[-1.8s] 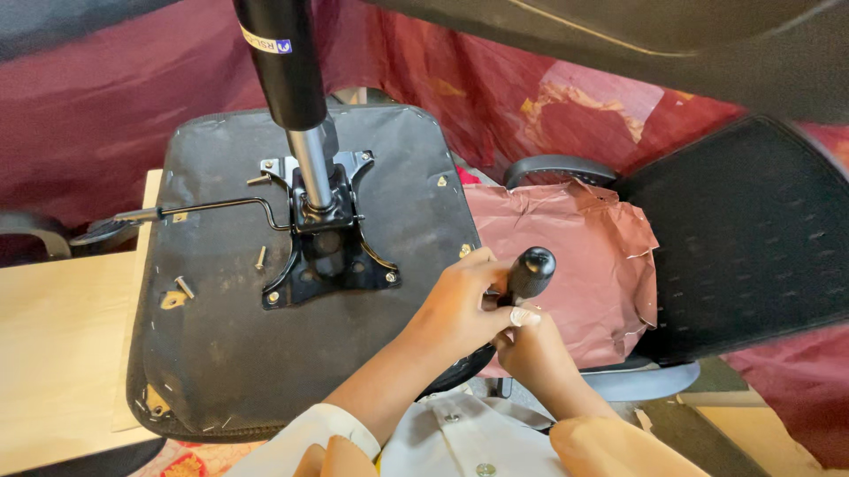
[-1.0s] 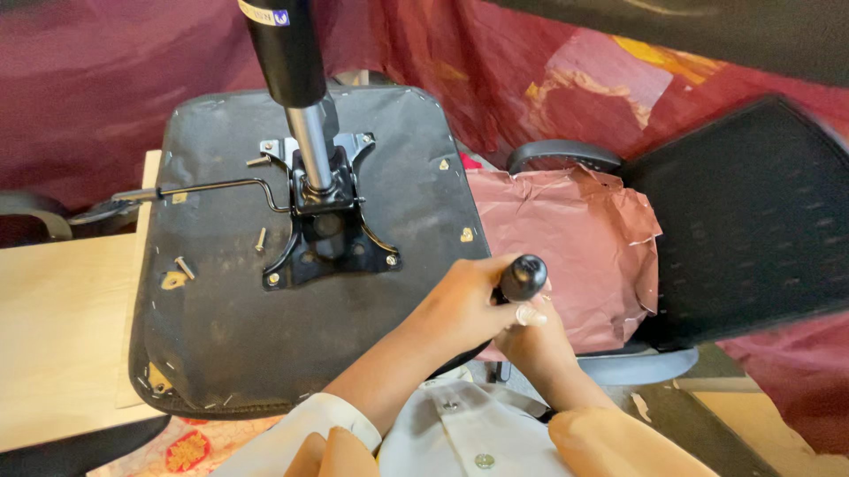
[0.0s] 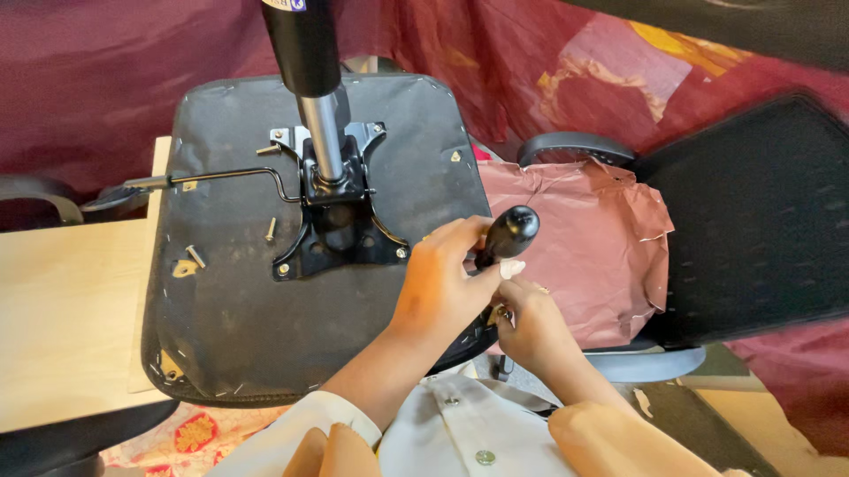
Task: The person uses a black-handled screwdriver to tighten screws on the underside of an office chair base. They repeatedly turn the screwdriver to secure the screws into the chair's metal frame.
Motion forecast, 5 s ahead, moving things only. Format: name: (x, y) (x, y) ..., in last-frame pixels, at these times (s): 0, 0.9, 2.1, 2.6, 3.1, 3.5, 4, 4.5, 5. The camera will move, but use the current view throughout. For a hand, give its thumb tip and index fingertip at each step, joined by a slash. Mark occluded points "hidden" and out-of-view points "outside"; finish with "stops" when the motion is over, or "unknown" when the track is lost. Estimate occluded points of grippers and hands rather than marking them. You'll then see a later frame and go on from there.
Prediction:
black-handled screwdriver: (508, 236) (490, 229) (489, 228) (485, 222) (483, 220) (483, 218) (482, 211) (471, 212) (476, 229)
left hand: (517, 265)/(498, 235) (500, 255)/(480, 240) (498, 256)/(482, 235) (492, 248)/(480, 231) (488, 246)/(476, 232) (489, 245)/(474, 233) (488, 242)/(476, 229) (482, 238)/(468, 228) (480, 253)/(472, 241)
right hand: (498, 314)/(494, 302) (493, 309)/(491, 296) (490, 317)/(478, 300) (487, 320)/(468, 292) (492, 321)/(477, 300) (495, 313)/(482, 299) (500, 311)/(486, 295) (480, 316)/(477, 299) (474, 327)/(465, 308)

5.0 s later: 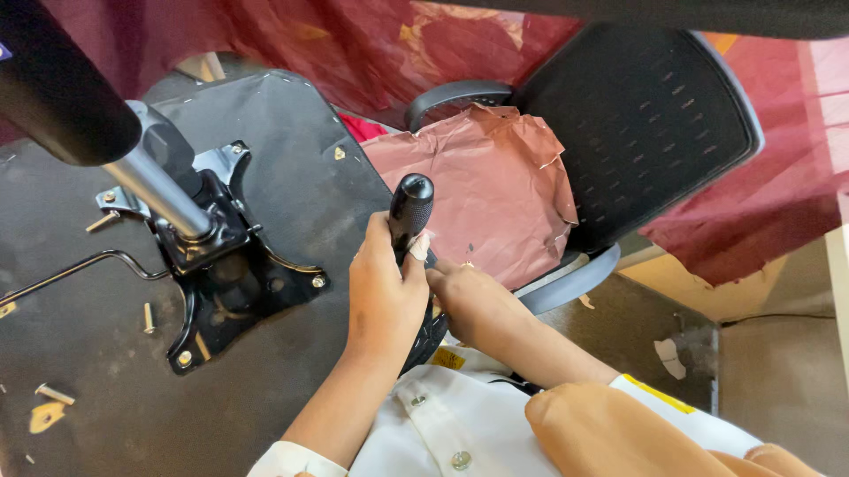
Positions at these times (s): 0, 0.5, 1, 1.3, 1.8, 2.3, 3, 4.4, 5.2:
black-handled screwdriver: (409, 213) (424, 215) (415, 228) (395, 226) (397, 218) (384, 212) (388, 218) (377, 220) (385, 213)
left hand: (421, 236)/(408, 226) (432, 236)/(413, 220) (426, 252)/(408, 228) (416, 250)/(399, 233) (421, 245)/(399, 226) (412, 243)/(393, 221) (419, 249)/(397, 226) (406, 250)/(386, 225) (412, 249)/(391, 226)
right hand: (440, 306)/(426, 290) (440, 312)/(430, 291) (450, 305)/(438, 287) (433, 291)/(435, 269) (443, 285)/(439, 267) (444, 278)/(447, 261) (447, 286)/(440, 263) (436, 288)/(436, 264) (457, 283)/(431, 273)

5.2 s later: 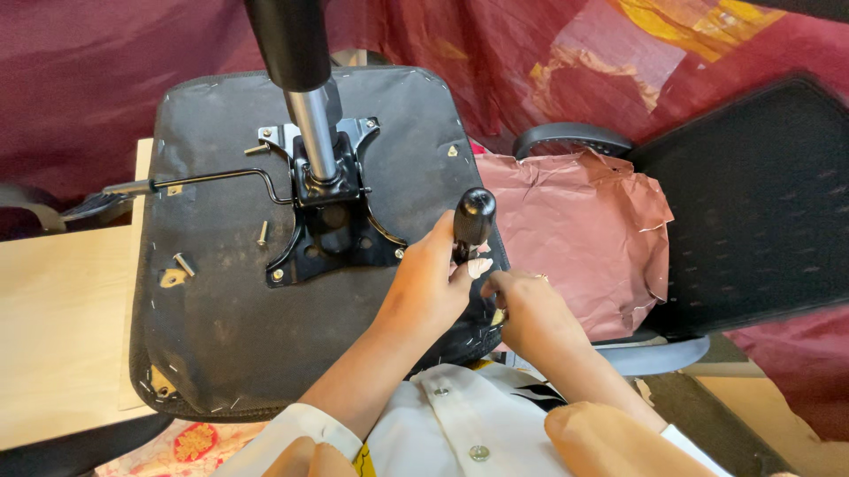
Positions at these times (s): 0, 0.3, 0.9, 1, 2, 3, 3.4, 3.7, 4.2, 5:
black-handled screwdriver: (472, 223) (470, 223) (469, 222) (469, 223) (469, 224) (462, 237) (461, 248) (459, 249) (427, 233) (413, 201)
left hand: (486, 261)/(474, 236) (486, 261)/(473, 236) (487, 262)/(473, 235) (486, 262)/(473, 233) (486, 261)/(473, 239) (482, 264)/(468, 243) (466, 266)/(459, 246) (472, 269)/(458, 252) (451, 247)/(437, 233) (452, 205)/(438, 199)
right hand: (512, 312)/(490, 294) (506, 307)/(503, 288) (506, 319)/(492, 298) (493, 315)/(495, 289) (507, 323)/(493, 294) (515, 322)/(490, 298) (511, 308)/(502, 289) (507, 324)/(491, 299) (470, 285)/(471, 274) (488, 243)/(497, 231)

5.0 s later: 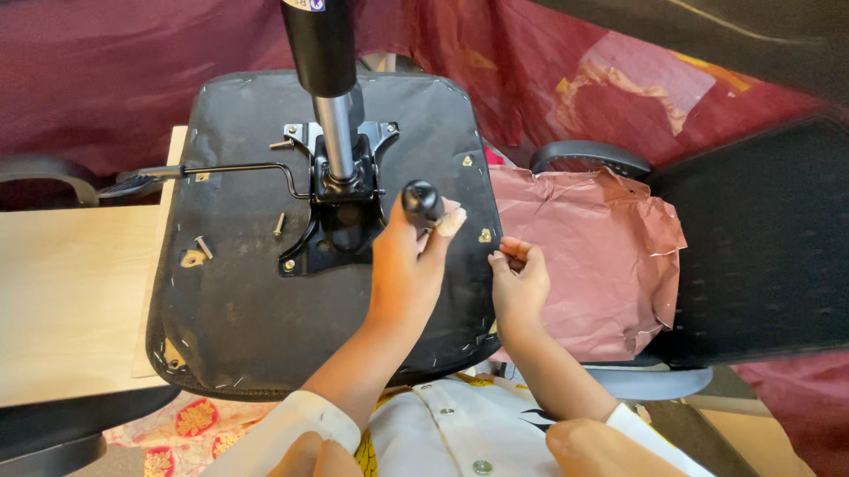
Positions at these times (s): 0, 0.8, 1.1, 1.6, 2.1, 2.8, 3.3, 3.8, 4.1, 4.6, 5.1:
black-handled screwdriver: (422, 208) (500, 183) (497, 175) (503, 176) (500, 174) (508, 179) (512, 173) (536, 189) (531, 181) (534, 176) (541, 177)
left hand: (460, 214)/(447, 208) (521, 207)/(509, 170) (520, 202)/(504, 182) (524, 200)/(508, 167) (522, 198)/(508, 173) (523, 204)/(505, 179) (508, 207)/(515, 164) (515, 212)/(525, 181) (520, 207)/(517, 182) (509, 200)/(522, 174) (530, 202)/(515, 187)
right hand: (495, 253)/(504, 242) (493, 238)/(488, 233) (492, 236)/(490, 230) (493, 238)/(487, 232) (493, 236)/(488, 229) (497, 220)/(487, 214) (496, 222)/(495, 211) (506, 229)/(507, 225) (504, 227)/(504, 221) (502, 226)/(502, 218) (500, 225)/(501, 227)

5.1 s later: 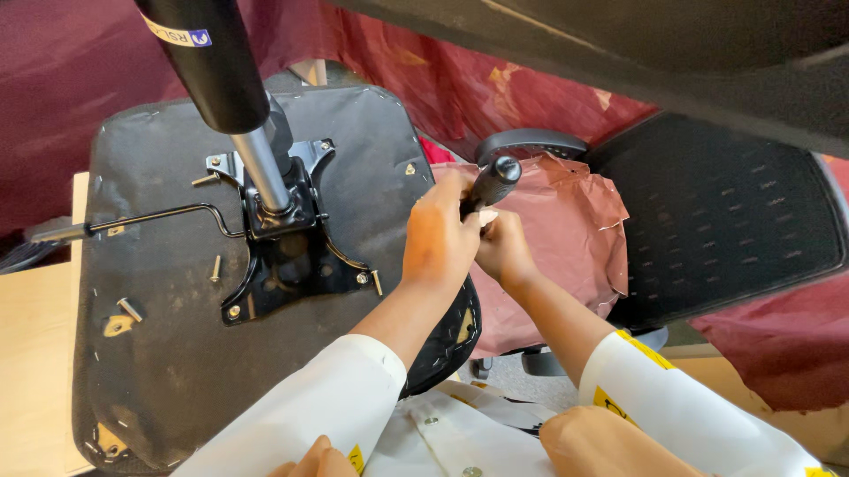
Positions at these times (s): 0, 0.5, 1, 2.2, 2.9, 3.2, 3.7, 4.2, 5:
black-handled screwdriver: (492, 184) (482, 177) (463, 213) (467, 196) (460, 199) (469, 193) (470, 177) (472, 172) (471, 181)
left hand: (485, 211)/(467, 197) (484, 208)/(476, 171) (495, 232)/(465, 206) (483, 226)/(468, 189) (472, 221)/(472, 175) (480, 232)/(467, 191) (476, 212)/(464, 174) (474, 205)/(466, 157) (483, 210)/(469, 172)
right hand: (460, 230)/(461, 231) (462, 237)/(468, 237) (459, 240)/(454, 232) (455, 237)/(451, 229) (453, 235)/(453, 230) (455, 244)/(453, 225) (452, 237)/(455, 232) (456, 246)/(457, 244) (444, 247)/(455, 239)

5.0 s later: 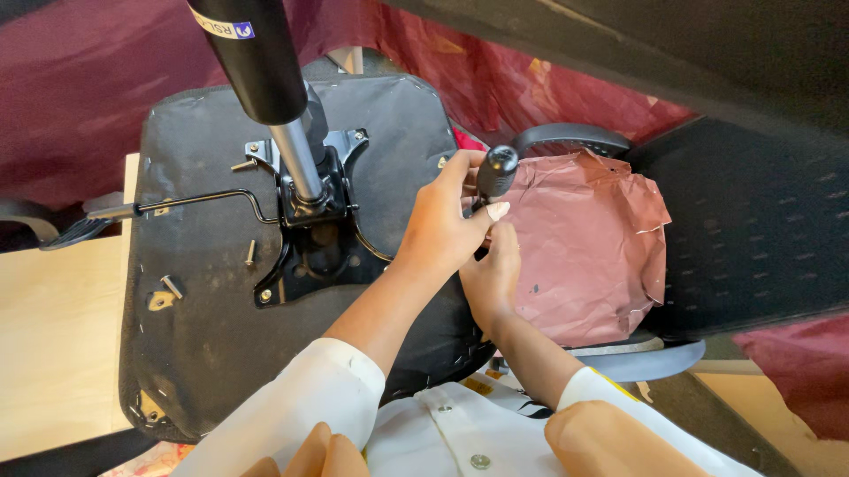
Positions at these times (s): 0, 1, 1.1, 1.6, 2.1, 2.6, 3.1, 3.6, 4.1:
black-handled screwdriver: (495, 175) (479, 177) (476, 176) (502, 167) (458, 162) (416, 184) (428, 200) (395, 213) (396, 224)
left hand: (506, 204)/(493, 166) (501, 199)/(483, 164) (501, 196)/(486, 162) (500, 205)/(486, 161) (481, 182)/(457, 154) (437, 192)/(413, 172) (438, 211)/(427, 187) (424, 217)/(402, 200) (418, 231)/(400, 213)
right hand: (464, 242)/(475, 234) (474, 240)/(474, 234) (469, 242)/(473, 233) (474, 237)/(476, 229) (465, 241)/(479, 235) (460, 236)/(485, 228) (466, 236)/(475, 231) (473, 243)/(485, 231) (473, 242)/(497, 239)

